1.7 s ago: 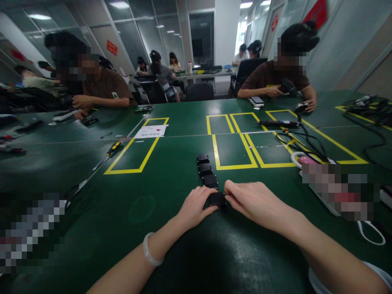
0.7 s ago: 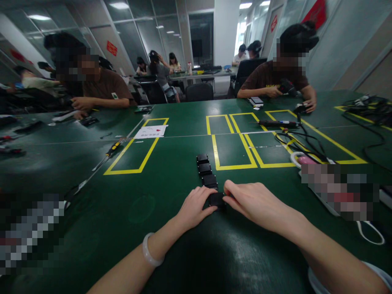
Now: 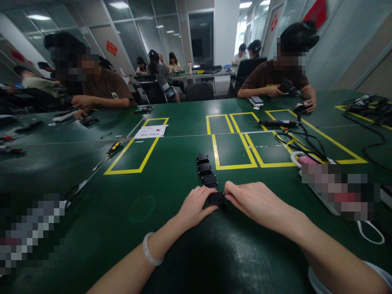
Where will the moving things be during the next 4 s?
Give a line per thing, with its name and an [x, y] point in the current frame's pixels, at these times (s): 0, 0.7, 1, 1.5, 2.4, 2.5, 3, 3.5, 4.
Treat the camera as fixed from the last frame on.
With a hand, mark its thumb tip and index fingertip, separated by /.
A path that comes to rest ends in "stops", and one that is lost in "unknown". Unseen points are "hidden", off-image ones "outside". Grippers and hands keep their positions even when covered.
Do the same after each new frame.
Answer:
right hand: [228, 197]/[231, 198] [230, 198]/[229, 198] [228, 197]/[230, 198] [227, 200]/[230, 198] [228, 196]/[230, 198] [229, 196]/[229, 197] [229, 194]/[229, 194] [228, 191]/[227, 189] [227, 192]/[230, 194]

